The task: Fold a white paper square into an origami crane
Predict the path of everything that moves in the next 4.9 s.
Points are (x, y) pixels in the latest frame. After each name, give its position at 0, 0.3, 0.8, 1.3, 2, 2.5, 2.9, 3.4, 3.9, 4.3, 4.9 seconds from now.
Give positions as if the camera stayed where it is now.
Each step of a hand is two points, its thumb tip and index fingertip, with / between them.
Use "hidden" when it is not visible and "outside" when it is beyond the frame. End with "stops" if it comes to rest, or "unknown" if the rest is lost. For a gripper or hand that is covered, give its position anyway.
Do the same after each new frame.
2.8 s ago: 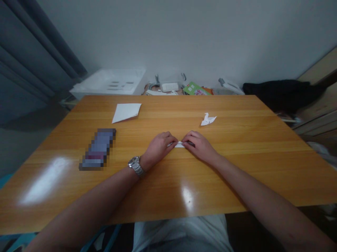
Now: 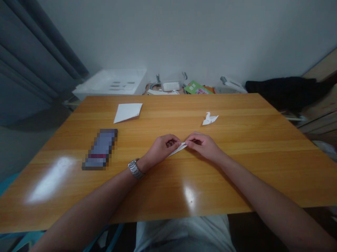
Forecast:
partly folded narrow white paper: (179, 148) (177, 148) (179, 149) (177, 152) (180, 147) (182, 142) (184, 140) (185, 143) stops
left hand: (182, 143)/(180, 145) (181, 142)/(180, 144) (182, 145)/(182, 146) (184, 146)/(182, 147) (180, 140)/(176, 140) (178, 138)/(173, 138) (180, 144)/(177, 132) (180, 144)/(179, 143) (181, 145)/(180, 144) (180, 144)/(179, 144) (180, 143)/(177, 141)

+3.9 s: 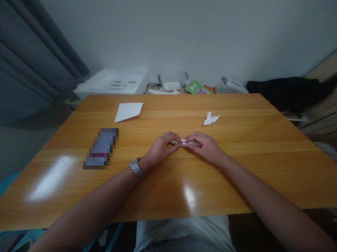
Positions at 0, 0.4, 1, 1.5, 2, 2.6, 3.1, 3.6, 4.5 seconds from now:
left hand: (181, 145)/(181, 144) (181, 144)/(180, 143) (181, 143)/(178, 141) (179, 142)/(180, 139) (181, 143)/(181, 144) (180, 138)/(178, 138) (181, 141)/(179, 136) (179, 140)/(176, 141) (179, 139)/(177, 135)

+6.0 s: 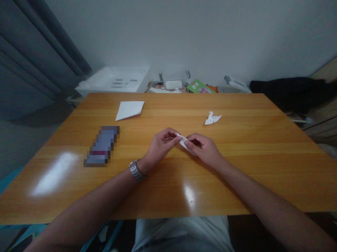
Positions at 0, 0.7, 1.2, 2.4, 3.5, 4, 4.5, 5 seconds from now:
right hand: (185, 142)/(186, 145) (184, 143)/(185, 146) (185, 143)/(186, 146) (184, 143)/(184, 148) (183, 148)/(182, 151) (184, 148)/(183, 146) (187, 144)/(182, 145) (184, 147)/(182, 148)

